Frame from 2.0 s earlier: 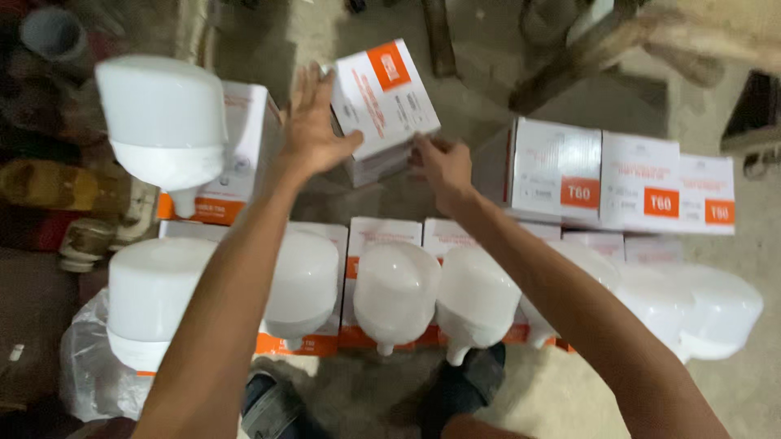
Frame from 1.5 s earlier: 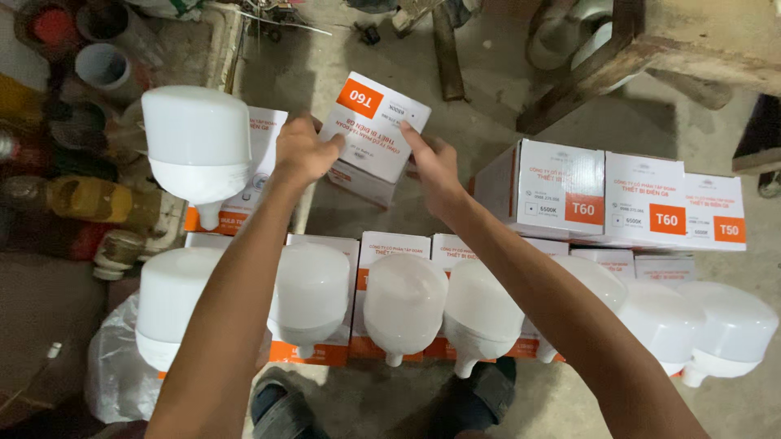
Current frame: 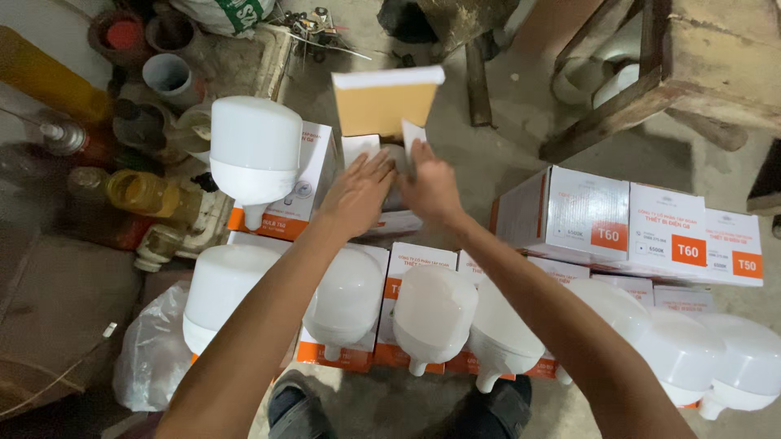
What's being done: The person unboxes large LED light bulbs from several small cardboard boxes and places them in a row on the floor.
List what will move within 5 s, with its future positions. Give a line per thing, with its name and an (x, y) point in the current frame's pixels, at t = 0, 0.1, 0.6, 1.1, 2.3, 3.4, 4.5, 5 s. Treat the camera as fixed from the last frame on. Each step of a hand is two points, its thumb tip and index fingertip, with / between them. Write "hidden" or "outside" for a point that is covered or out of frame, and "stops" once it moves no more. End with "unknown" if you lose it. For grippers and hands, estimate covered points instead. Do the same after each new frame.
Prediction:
white and orange T60 bulb box: (386, 171) (385, 174) (388, 168) (398, 158) (386, 165) (451, 139) (449, 146) (448, 148)
large white LED bulb: hidden (394, 174) (394, 174) (409, 157) (396, 160) (329, 92) (377, 161) (379, 160)
left hand: (374, 192)/(391, 166) (379, 186)/(386, 174) (368, 213)/(389, 132) (403, 202)/(403, 116) (396, 193)/(387, 114) (367, 142)/(291, 43) (383, 217)/(408, 135) (382, 214)/(406, 134)
right hand: (398, 176)/(422, 139) (418, 169)/(420, 148) (434, 121)/(440, 140) (471, 166)/(460, 184) (401, 229)/(448, 133) (426, 182)/(514, 119) (470, 178)/(467, 124) (465, 174)/(455, 146)

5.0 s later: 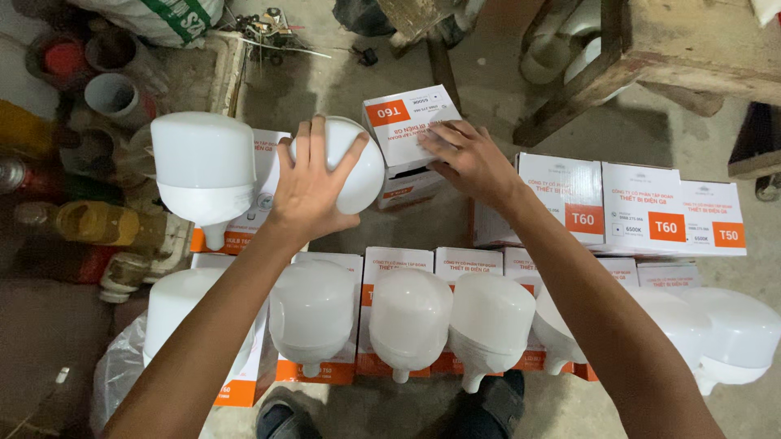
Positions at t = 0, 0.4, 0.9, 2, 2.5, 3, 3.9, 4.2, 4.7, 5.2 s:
white and orange T60 bulb box: (412, 144) (409, 137) (413, 140) (403, 167) (401, 162) (393, 145) (374, 163) (363, 172) (354, 188) (333, 204)
large white LED bulb: (338, 165) (336, 167) (331, 163) (304, 159) (303, 156) (301, 150) (266, 126) (261, 128) (264, 130) (273, 125)
left hand: (351, 219)/(363, 135) (351, 221)/(364, 137) (348, 219)/(362, 134) (334, 212)/(324, 117) (336, 214)/(328, 120) (338, 207)/(326, 115) (324, 180)/(271, 78) (325, 176)/(263, 76) (325, 178)/(266, 76) (322, 171)/(268, 59)
right hand: (433, 169)/(419, 141) (437, 164)/(419, 135) (423, 186)/(423, 144) (367, 157)/(391, 99) (357, 162)/(399, 80) (362, 188)/(393, 124) (328, 199)/(368, 141) (311, 207)/(352, 151) (298, 225)/(345, 164) (324, 208)/(359, 117)

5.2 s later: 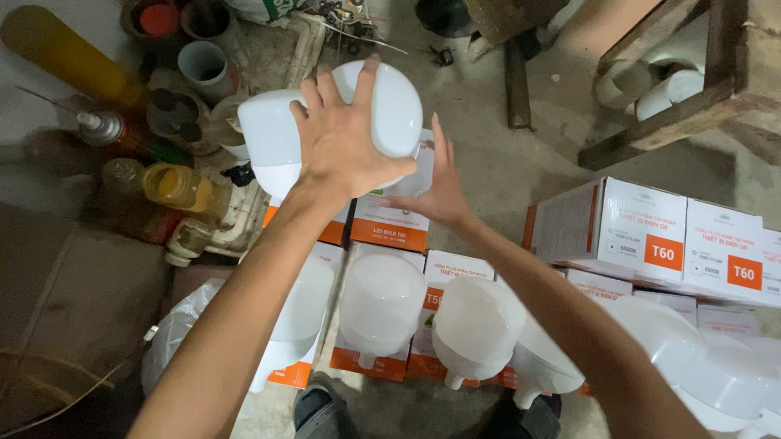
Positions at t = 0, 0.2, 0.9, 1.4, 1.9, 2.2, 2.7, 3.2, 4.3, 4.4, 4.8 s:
white and orange T60 bulb box: (395, 201) (392, 219) (412, 208) stops
large white LED bulb: (375, 116) (387, 150) (398, 167) (393, 172) (373, 167) stops
white and orange T60 bulb box: (620, 227) (620, 227) (620, 227) (620, 227) (620, 227) (620, 227) (623, 229) (582, 195) (515, 162) (512, 162) (502, 170)
left hand: (401, 167)/(374, 50) (414, 164)/(372, 87) (411, 173)/(413, 124) (407, 181)/(414, 126) (430, 176)/(441, 128) (530, 192)/(542, 156) (561, 275)/(608, 189) (538, 242)/(566, 148) (492, 187)/(458, 151) (485, 182)/(450, 151) (495, 142)/(475, 137)
right hand: (386, 203)/(435, 118) (389, 211)/(410, 128) (410, 178)/(427, 162) (414, 190)/(445, 141) (441, 221)/(464, 135) (578, 198)/(605, 164) (630, 241)/(650, 221) (600, 218)/(611, 227) (522, 186)/(529, 190) (521, 186)/(526, 193) (547, 144)/(534, 149)

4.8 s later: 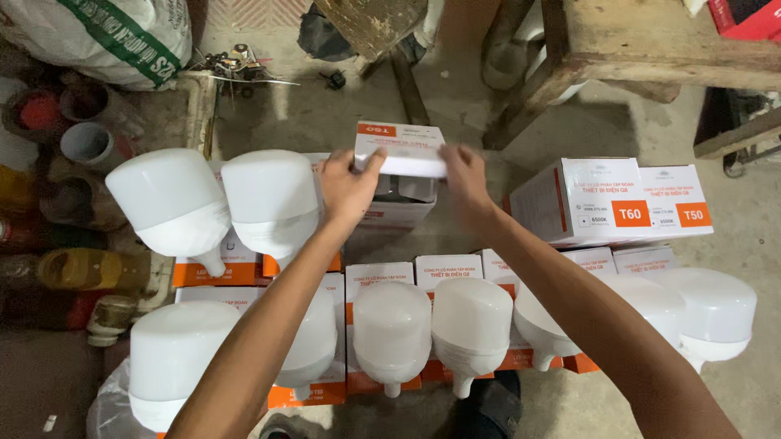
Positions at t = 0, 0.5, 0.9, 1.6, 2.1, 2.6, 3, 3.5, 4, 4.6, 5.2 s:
white and orange T60 bulb box: (398, 177) (394, 171) (394, 171) (401, 181) (409, 173) (402, 180) (405, 163) (458, 157) (450, 182) (448, 177) (430, 170)
large white LED bulb: hidden hidden (401, 176) (401, 187) (420, 181) (417, 183) (408, 166) (349, 135) (387, 167) (382, 173) (297, 142)
left hand: (388, 152)/(373, 151) (389, 161)/(371, 114) (398, 198)/(397, 182) (380, 227)/(406, 149) (418, 216)/(421, 133) (420, 214)/(407, 147) (413, 225)/(413, 121) (379, 187)/(302, 82) (398, 222)/(366, 111) (383, 231)/(373, 119) (290, 174)/(246, 78)
right hand: (442, 143)/(436, 149) (398, 195)/(426, 152) (437, 162)/(442, 169) (453, 160)/(448, 179) (408, 238)/(479, 153) (416, 245)/(460, 151) (415, 232)/(477, 146) (435, 203)/(523, 162) (445, 192)/(466, 176) (456, 139)/(449, 124) (434, 195)/(429, 162)

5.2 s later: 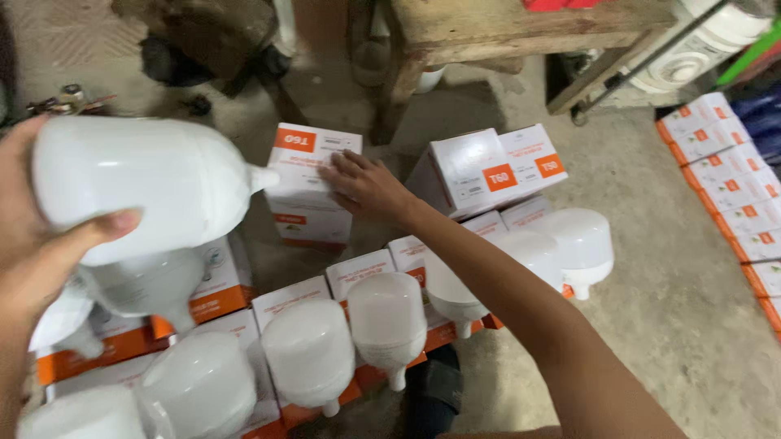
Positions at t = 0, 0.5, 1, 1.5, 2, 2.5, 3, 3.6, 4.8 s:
white and orange T60 bulb box: (314, 180) (318, 189) (324, 183) (322, 193) (314, 187) (291, 138) (305, 159) (287, 220) (275, 244)
large white LED bulb: (146, 185) (181, 168) (189, 167) (201, 165) (192, 160) (209, 166) (149, 150) (133, 161) (264, 214)
left hand: (143, 223)/(57, 129) (187, 207)/(95, 106) (202, 206)/(100, 106) (230, 212)/(125, 109) (225, 197)/(102, 106) (253, 214)/(161, 122) (215, 202)/(57, 128) (213, 198)/(35, 133) (165, 217)/(125, 205)
right hand: (334, 202)/(319, 171) (334, 225)/(320, 161) (326, 217)/(305, 180) (348, 224)/(336, 148) (315, 171)/(332, 126) (282, 206)/(304, 153) (277, 221)/(317, 158) (266, 278)/(292, 204) (251, 212)/(301, 202)

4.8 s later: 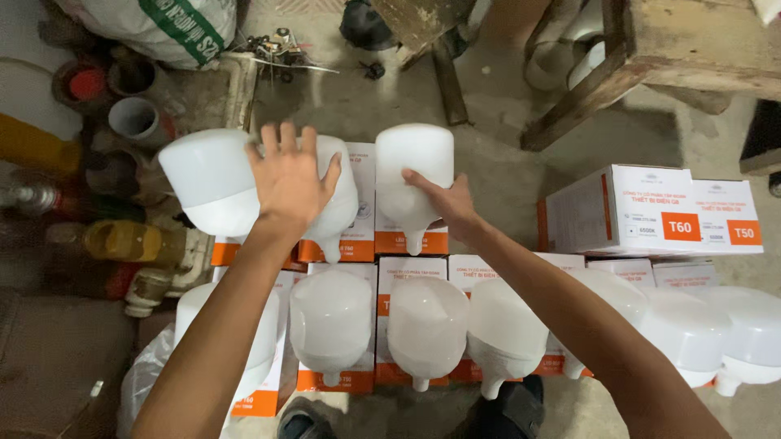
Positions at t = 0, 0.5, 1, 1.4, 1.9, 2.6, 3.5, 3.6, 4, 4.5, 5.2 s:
white and orange T60 bulb box: (632, 210) (632, 210) (632, 210) (632, 210) (629, 198) (540, 202) (512, 170) (511, 176) (508, 178) (513, 189) (527, 162)
left hand: (337, 156)/(311, 136) (350, 174)/(326, 140) (348, 172)/(325, 135) (414, 176)/(416, 139) (577, 220)/(595, 184) (505, 202)/(510, 158) (485, 174)/(470, 181) (484, 170)/(466, 182) (498, 182)/(481, 156) (509, 172)/(507, 101) (479, 170)/(474, 116)
right hand: (405, 174)/(440, 179) (398, 193)/(461, 132) (400, 201)/(449, 129) (455, 182)/(503, 117) (590, 213)/(687, 177) (545, 259)/(515, 173) (551, 171)/(550, 181) (558, 170)/(550, 180) (563, 166)/(545, 168) (501, 199)/(538, 155) (582, 143)/(585, 141)

